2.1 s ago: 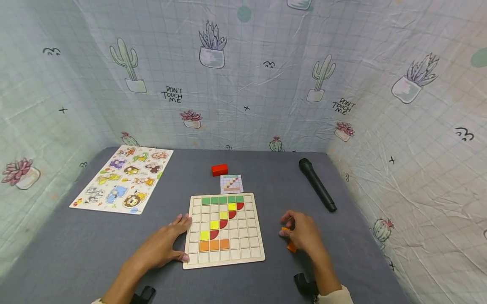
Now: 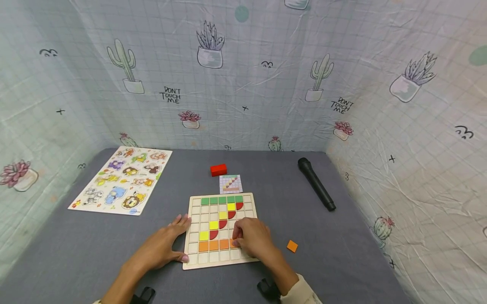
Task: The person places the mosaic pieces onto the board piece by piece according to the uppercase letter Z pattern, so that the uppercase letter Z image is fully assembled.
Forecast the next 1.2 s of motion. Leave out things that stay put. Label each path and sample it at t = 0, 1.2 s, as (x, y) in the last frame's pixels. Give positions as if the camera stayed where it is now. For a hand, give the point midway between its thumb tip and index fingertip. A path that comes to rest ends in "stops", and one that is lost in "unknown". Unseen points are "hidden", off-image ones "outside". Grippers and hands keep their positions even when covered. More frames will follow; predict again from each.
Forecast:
right hand: (232, 242) (287, 243)

